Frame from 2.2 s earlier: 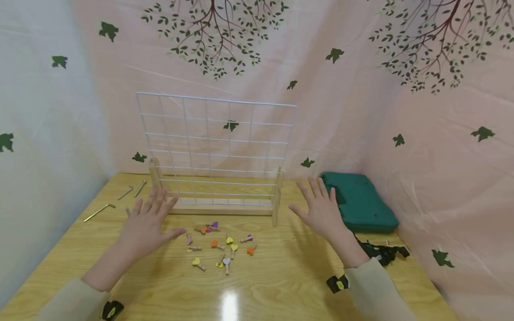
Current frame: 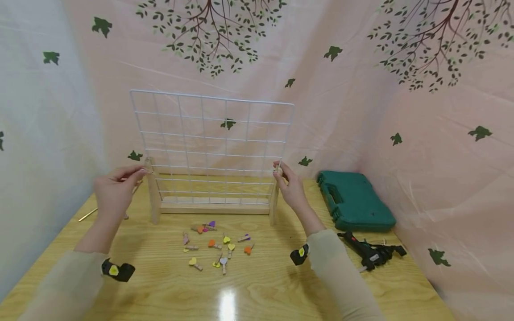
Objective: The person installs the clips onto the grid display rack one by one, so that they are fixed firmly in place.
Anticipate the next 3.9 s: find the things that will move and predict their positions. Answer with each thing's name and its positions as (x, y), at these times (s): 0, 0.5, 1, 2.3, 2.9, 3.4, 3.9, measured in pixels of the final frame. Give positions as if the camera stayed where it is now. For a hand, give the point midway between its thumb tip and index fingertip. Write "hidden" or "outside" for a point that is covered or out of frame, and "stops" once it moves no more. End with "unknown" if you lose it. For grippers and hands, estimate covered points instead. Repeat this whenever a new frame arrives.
white heart clip: (148, 170) (140, 154) stops
light pink heart clip: (186, 238) (186, 238) (186, 238) (185, 237) (164, 187) (130, 146) (140, 142)
left hand: (145, 169) (134, 151) (140, 157) (187, 239) (164, 186) (123, 141) (134, 138)

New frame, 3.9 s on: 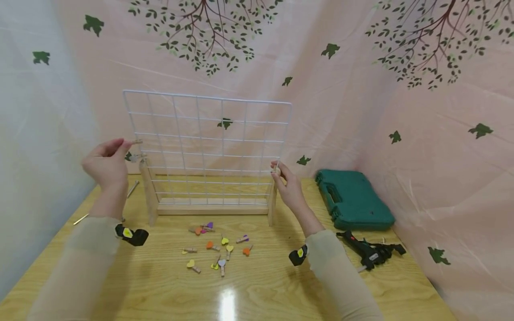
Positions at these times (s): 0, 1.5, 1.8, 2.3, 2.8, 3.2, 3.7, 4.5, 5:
yellow heart clip: (190, 251) (191, 251) (189, 250) (172, 204) (132, 144) (125, 128) stops
left hand: (127, 139) (192, 258) (190, 251) (172, 205) (128, 143) (117, 124) (119, 122) (156, 162) (195, 248)

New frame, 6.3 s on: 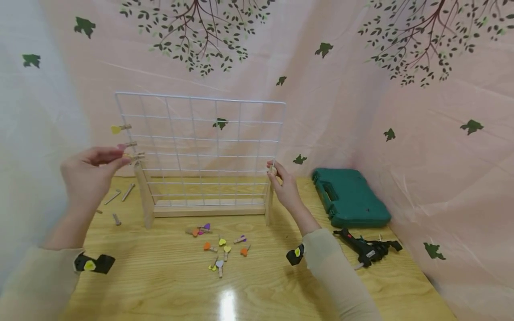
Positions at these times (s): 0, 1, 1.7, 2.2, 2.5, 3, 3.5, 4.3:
yellow heart clip: (134, 157) (113, 107) stops
orange heart clip: (193, 233) (193, 233) (193, 233) (193, 233) (193, 233) (193, 233) (195, 232) (182, 190)
left hand: (128, 154) (107, 103) (106, 103) (106, 102) (109, 104) (185, 194) (201, 235) (187, 187)

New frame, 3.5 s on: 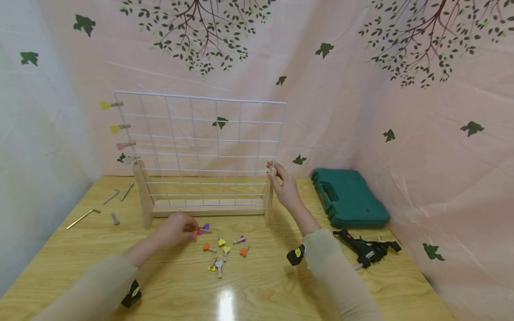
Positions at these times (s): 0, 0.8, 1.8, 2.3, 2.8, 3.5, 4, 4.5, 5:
orange heart clip: (194, 232) (181, 190) (127, 82) (131, 87) stops
magenta heart clip: (202, 232) (202, 232) (202, 232) (202, 232) (202, 232) (201, 232) (202, 232) (200, 229) (197, 191)
left hand: (199, 235) (186, 186) (124, 71) (130, 75) (182, 148) (206, 233) (207, 236) (206, 231) (200, 192)

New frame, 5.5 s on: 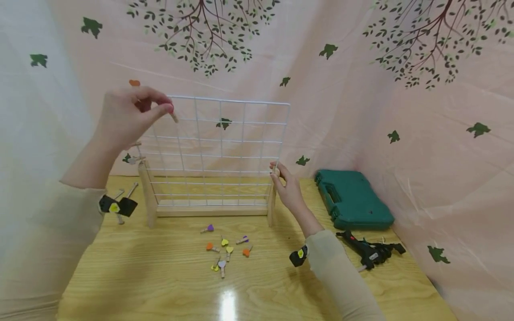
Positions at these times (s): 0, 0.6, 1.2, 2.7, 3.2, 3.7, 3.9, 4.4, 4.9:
magenta heart clip: (172, 112) (160, 86) stops
purple heart clip: (209, 228) (209, 228) (209, 228) (208, 226) (206, 192) (188, 118) (181, 91) stops
left hand: (172, 107) (162, 77) (168, 86) (214, 229) (211, 191) (187, 114) (179, 85) (184, 79) (187, 76)

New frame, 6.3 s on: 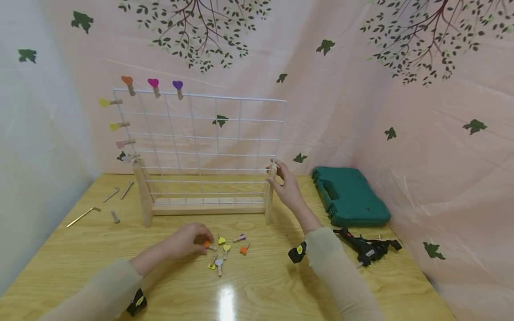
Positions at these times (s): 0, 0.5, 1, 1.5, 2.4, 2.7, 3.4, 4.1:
orange heart clip: (209, 245) (205, 236) (207, 172) (202, 106) (205, 91) stops
left hand: (212, 247) (209, 238) (208, 173) (202, 104) (210, 82) (197, 78) (101, 107) (136, 175)

